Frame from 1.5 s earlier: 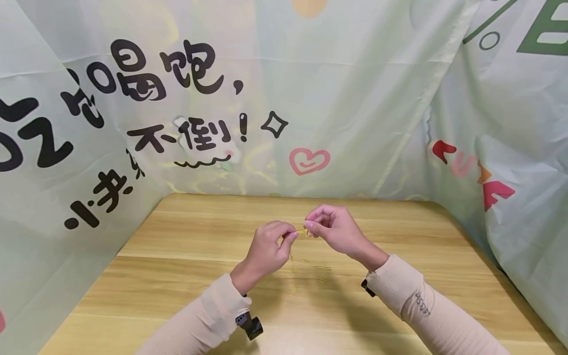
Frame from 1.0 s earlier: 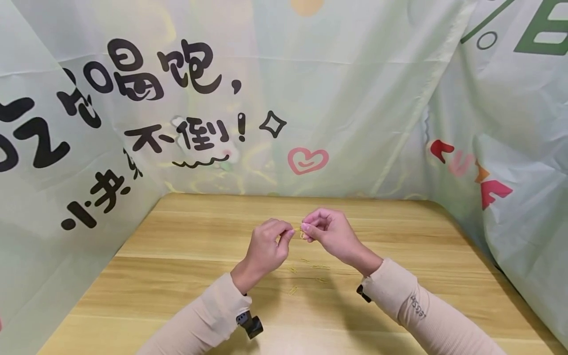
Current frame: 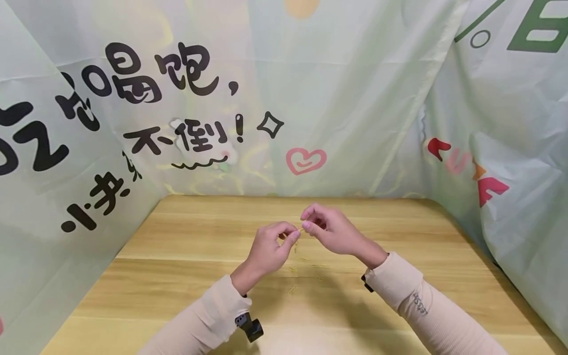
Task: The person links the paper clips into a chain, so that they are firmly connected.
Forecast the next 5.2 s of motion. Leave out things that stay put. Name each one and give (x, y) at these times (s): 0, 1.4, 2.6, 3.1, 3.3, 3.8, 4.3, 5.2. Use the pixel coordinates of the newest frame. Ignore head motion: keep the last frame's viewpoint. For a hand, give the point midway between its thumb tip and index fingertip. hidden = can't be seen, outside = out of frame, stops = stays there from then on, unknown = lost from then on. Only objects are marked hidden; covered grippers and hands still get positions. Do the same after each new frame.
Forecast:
yellow paper clip: (323, 268) (318, 251) (311, 228) (309, 228) (309, 229) (307, 233) stops
right hand: (307, 227) (324, 251) (315, 225) (313, 226) (313, 227) (312, 231) stops

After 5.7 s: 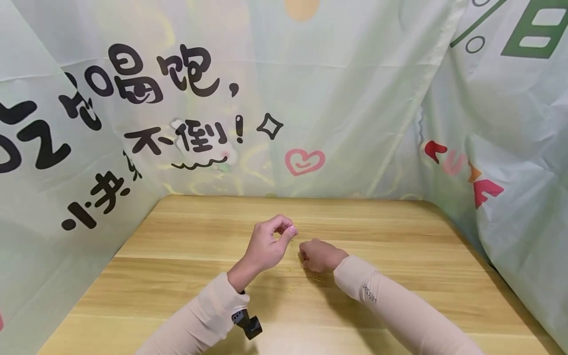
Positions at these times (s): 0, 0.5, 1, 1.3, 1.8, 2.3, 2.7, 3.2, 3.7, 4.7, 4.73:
yellow paper clip chain: (291, 244) (292, 244) (291, 247) (288, 246) (290, 249) (289, 252) (280, 256) (283, 254) stops
yellow paper clip: (301, 262) (302, 263) (299, 259) (297, 249) (309, 225) (304, 229) (305, 221) (310, 220) (305, 225) stops
right hand: (310, 264) (312, 267) (310, 266) (306, 254) (313, 223) (309, 226) (310, 222) (312, 218) (314, 230) (313, 217) (313, 217)

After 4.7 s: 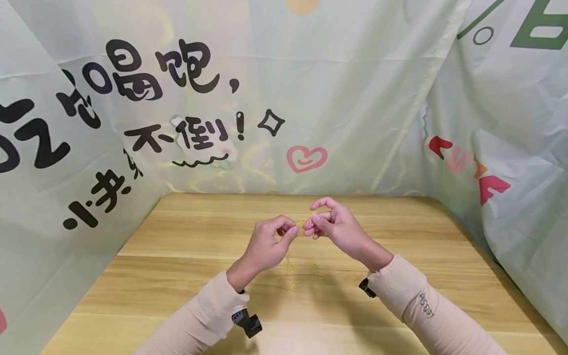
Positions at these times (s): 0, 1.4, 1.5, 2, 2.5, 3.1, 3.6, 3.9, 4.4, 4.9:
yellow paper clip: (316, 265) (316, 265) (316, 265) (316, 265) (316, 265) (313, 263) (310, 259) (308, 228) (308, 224) (306, 224)
right hand: (316, 216) (309, 229) (308, 229) (312, 228) (308, 218) (320, 265) (317, 258) (308, 232) (310, 222) (308, 225)

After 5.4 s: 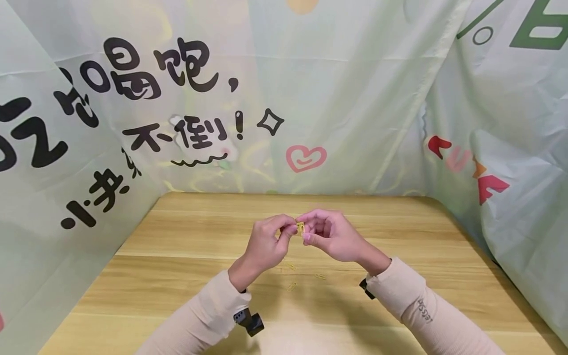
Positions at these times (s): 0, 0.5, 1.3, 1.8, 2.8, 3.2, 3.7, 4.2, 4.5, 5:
yellow paper clip chain: (288, 258) (289, 261) (287, 255) (288, 256) (290, 260) (290, 261) (288, 260) (290, 250) (280, 246) (275, 247)
yellow paper clip: (320, 276) (320, 276) (318, 277) (316, 263) (309, 225) (308, 225) (308, 227) (300, 216) hidden hidden
left hand: (301, 229) (305, 233) (299, 233) (299, 233) (304, 236) (304, 236) (301, 237) (300, 225) (290, 222) (286, 222)
right hand: (306, 230) (315, 218) (323, 279) unknown

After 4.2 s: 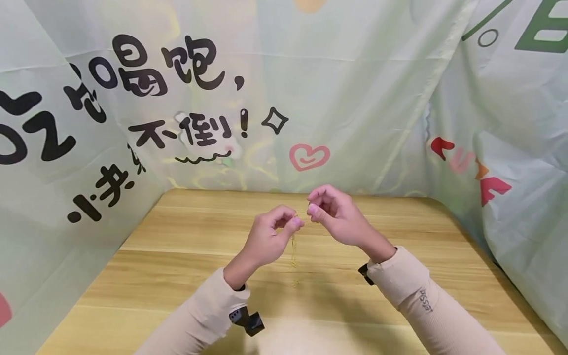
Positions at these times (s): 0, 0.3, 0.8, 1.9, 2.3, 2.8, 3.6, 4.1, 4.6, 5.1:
yellow paper clip chain: (295, 248) (285, 243) (280, 244) (281, 260) (281, 260) (284, 260) (283, 263) (281, 266) (285, 262) (300, 249)
yellow paper clip: hidden hidden (289, 267) (311, 216) (313, 218) (315, 217) (312, 218) (311, 225) (310, 222) (300, 216)
left hand: (304, 223) (295, 220) (291, 220) (300, 228) (300, 230) (302, 229) stops
right hand: (313, 209) (301, 246) (304, 267) (315, 219) (321, 223) (320, 211) (319, 212) (315, 220) (317, 218) (305, 218)

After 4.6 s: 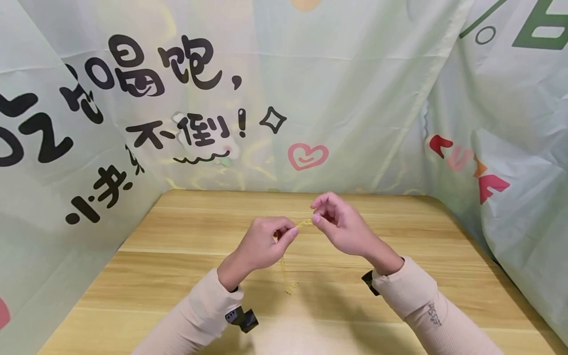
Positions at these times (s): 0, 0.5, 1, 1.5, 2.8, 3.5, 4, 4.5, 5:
yellow paper clip chain: (284, 261) (298, 248) (270, 232) (271, 245) (285, 260) (289, 260) (285, 260) stops
yellow paper clip: (294, 285) (294, 285) (294, 285) (291, 276) (307, 219) (307, 218) (306, 224) (313, 226) (315, 223)
left hand: (303, 233) (304, 229) (277, 206) (279, 208) (304, 221) (306, 225) (307, 229) (309, 231) (306, 234)
right hand: (315, 217) (304, 218) (298, 261) (301, 277) (311, 214) (310, 213) (307, 221) (318, 217) (322, 224)

